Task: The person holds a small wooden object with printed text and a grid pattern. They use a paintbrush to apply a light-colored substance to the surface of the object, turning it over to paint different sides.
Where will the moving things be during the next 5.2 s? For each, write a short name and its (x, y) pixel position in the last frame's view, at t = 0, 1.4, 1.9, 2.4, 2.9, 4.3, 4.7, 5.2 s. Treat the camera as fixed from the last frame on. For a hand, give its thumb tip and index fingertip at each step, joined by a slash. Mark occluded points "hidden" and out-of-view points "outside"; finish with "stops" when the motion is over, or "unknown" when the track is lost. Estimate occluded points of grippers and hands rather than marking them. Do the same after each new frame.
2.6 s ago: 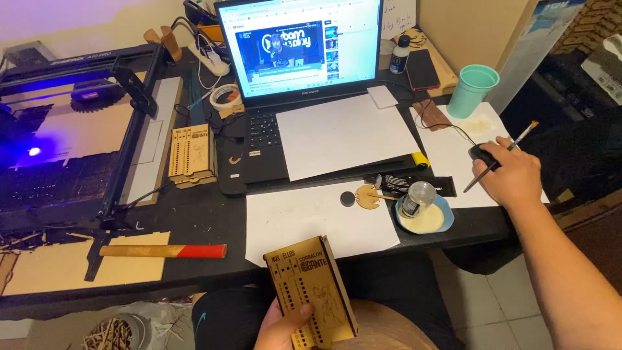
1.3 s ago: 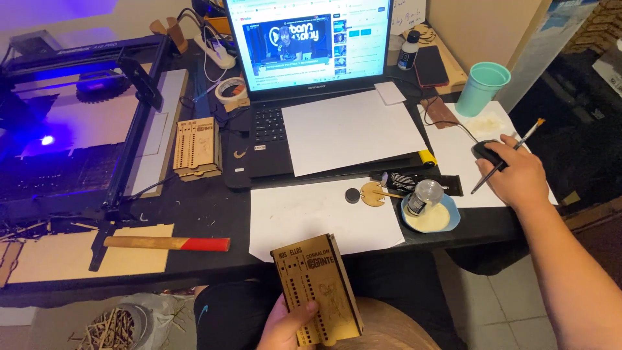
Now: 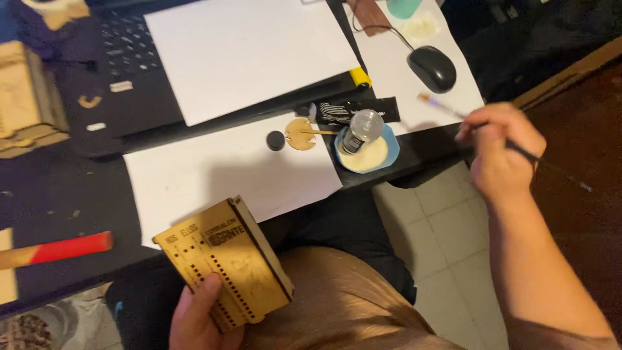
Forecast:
engraved wooden scoreboard box: (225, 262) (208, 272) (214, 268) (254, 246) (252, 261) (245, 282) (246, 284) (224, 306)
black-handled paintbrush: (503, 141) (442, 131) (443, 136) (450, 159) (367, 263) (365, 290) (363, 303) (361, 332)
left hand: (216, 276)/(222, 248) (208, 305)/(213, 255) (217, 308)/(219, 258) (257, 283)/(262, 245) (241, 306)/(260, 232) (222, 336)/(253, 259) (227, 334)/(252, 261) outside/(240, 279)
right hand: (489, 121)/(465, 112) (412, 143)/(397, 146) (436, 134)/(423, 137) (457, 155)/(445, 155) (324, 253)/(320, 241) (317, 273)/(307, 262) (325, 294)/(314, 269) outside/(321, 307)

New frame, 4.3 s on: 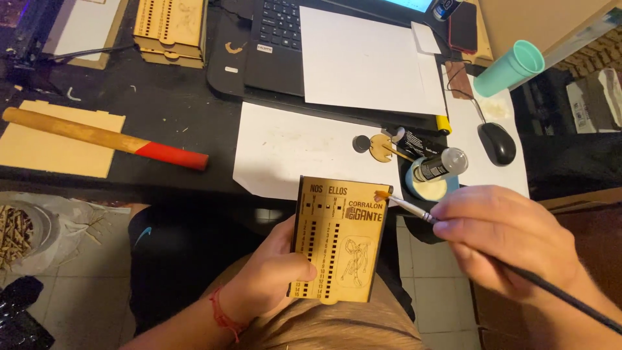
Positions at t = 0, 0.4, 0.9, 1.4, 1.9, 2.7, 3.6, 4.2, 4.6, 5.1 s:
black-handled paintbrush: (498, 262) (492, 272) (468, 300) (540, 253) (527, 292) (471, 281) (471, 260) (473, 252) (466, 261) (440, 301)
left hand: (311, 274)/(345, 224) (316, 275)/(346, 225) (316, 279)/(359, 229) (312, 265)/(341, 218) (312, 274)/(339, 215) (326, 277)/(357, 228) (323, 266)/(342, 242) (325, 270)/(348, 247) (321, 276)/(349, 243) (326, 276)/(347, 249)
right hand: (451, 240)/(438, 231) (455, 258)/(442, 238) (450, 314)/(425, 274) (552, 259)/(524, 240) (527, 297)/(495, 273) (436, 258)/(424, 246) (412, 239)/(399, 225) (399, 228)/(382, 219) (404, 232)/(388, 220) (413, 297)/(391, 282)

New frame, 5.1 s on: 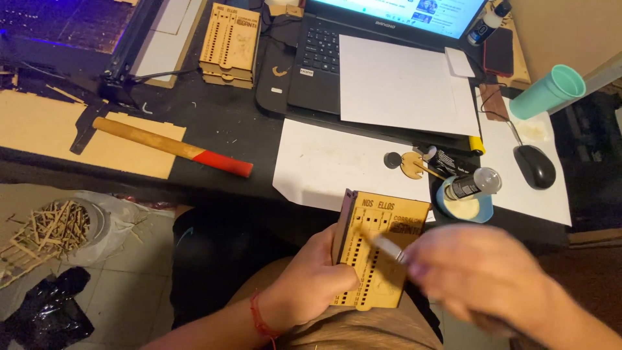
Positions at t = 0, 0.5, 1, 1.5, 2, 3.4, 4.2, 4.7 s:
black-handled paintbrush: (466, 306) (465, 307) (481, 292) (494, 291) (521, 298) (543, 284) (544, 298) (536, 307)
left hand: (356, 280)/(376, 256) (357, 283)/(393, 246) (354, 285)/(384, 253) (356, 286)/(385, 255) (356, 288)/(388, 252) (357, 278)/(378, 259) (353, 283)/(379, 247) (355, 280)/(377, 243)
right hand: (440, 301)/(418, 286) (437, 297)/(410, 286) (468, 296)/(436, 287) (463, 283)/(440, 280) (469, 281)/(450, 269) (471, 246)/(462, 231) (485, 271)/(479, 254) (484, 283)/(473, 273)

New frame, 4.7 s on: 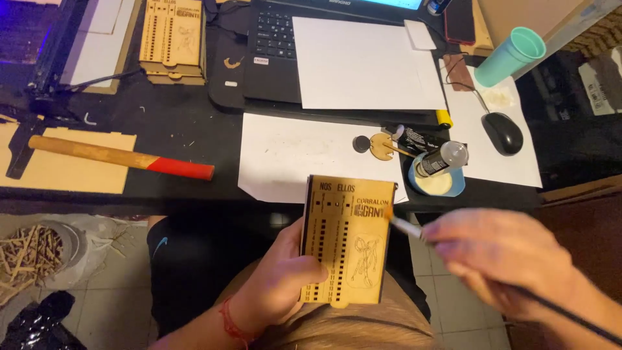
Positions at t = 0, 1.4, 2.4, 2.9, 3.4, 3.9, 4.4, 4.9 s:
engraved wooden scoreboard box: (348, 240) (342, 227) (346, 229) (341, 226) (341, 225) (341, 226) (351, 233) (344, 235)
black-handled paintbrush: (501, 282) (465, 318) (467, 276) (470, 295) (458, 314) (462, 309) (462, 297) (465, 248)
left hand: (327, 274)/(347, 233) (324, 258)/(346, 221) (327, 261)/(350, 217) (324, 260)/(346, 222) (323, 257)/(346, 220) (323, 256)/(345, 222) (323, 269)/(354, 229) (319, 271)/(352, 226)
right hand: (450, 263)/(439, 253) (414, 310)/(409, 304) (415, 277)/(425, 266) (426, 282)/(443, 277) (420, 332)/(432, 311) (421, 325)/(447, 309) (422, 303)/(434, 288) (425, 243)/(426, 234)

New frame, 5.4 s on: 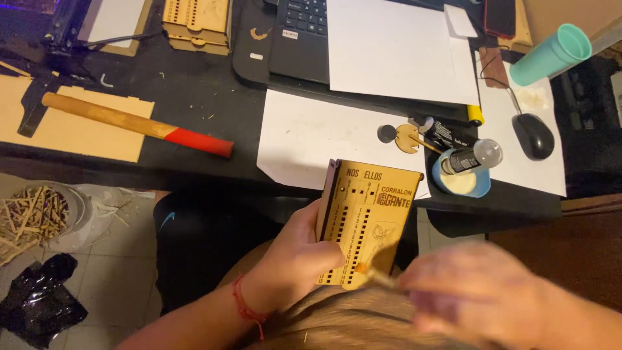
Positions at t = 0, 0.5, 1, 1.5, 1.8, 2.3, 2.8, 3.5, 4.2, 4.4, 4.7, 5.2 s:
engraved wooden scoreboard box: (367, 224) (361, 215) (360, 212) (363, 213) (362, 213) (361, 206) (355, 202) (342, 194) (347, 203) (348, 206) (359, 215) (364, 222)
black-handled paintbrush: (466, 314) (456, 238) (443, 321) (455, 293) (462, 308) (445, 312) (459, 292) (474, 292) (468, 313) (485, 287) (496, 273) (502, 283)
left hand: (344, 258)/(384, 205) (344, 246)/(371, 204) (339, 244)/(362, 204) (341, 247)/(360, 216) (340, 242)/(363, 206) (344, 235)/(367, 196) (341, 231)/(360, 191) (328, 228)/(345, 196) (330, 234)/(353, 201) (331, 236)/(353, 202) (336, 243)/(360, 214) (334, 252)/(363, 218)
right hand: (410, 328)/(417, 306) (420, 243)/(427, 259) (392, 319)/(419, 312) (410, 295)/(429, 294) (408, 310)/(436, 303) (403, 307)/(417, 298) (413, 288)/(415, 281) (437, 266)/(429, 273) (426, 299)/(436, 294) (442, 270)/(449, 259) (454, 269)/(463, 254) (455, 275)/(471, 271)

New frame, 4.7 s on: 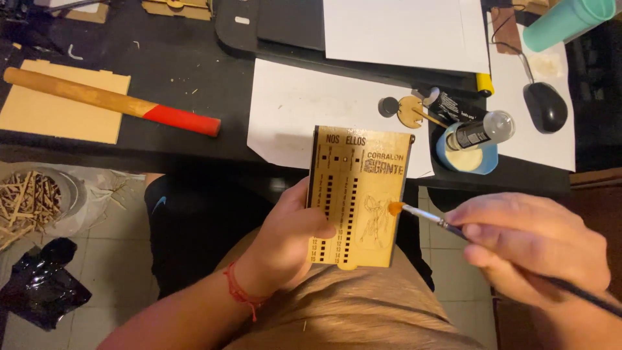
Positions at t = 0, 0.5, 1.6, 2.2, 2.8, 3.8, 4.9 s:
engraved wooden scoreboard box: (359, 196) (364, 204) (369, 205) (367, 208) (369, 207) (366, 202) (373, 208)
black-handled paintbrush: (510, 259) (518, 270) (507, 251) (517, 284) (519, 310) (483, 310) (431, 314)
left hand: (334, 227)/(360, 195) (332, 237)/(363, 199) (339, 236)/(365, 198) (336, 241)/(368, 198) (337, 235)/(365, 204) (340, 237)/(364, 200) (341, 238)/(364, 213)
right hand: (462, 254)/(473, 239) (464, 262)/(482, 257) (440, 238)/(448, 223) (456, 281)/(452, 265) (463, 312)/(467, 293) (469, 342)/(445, 320) (417, 341)/(401, 306)

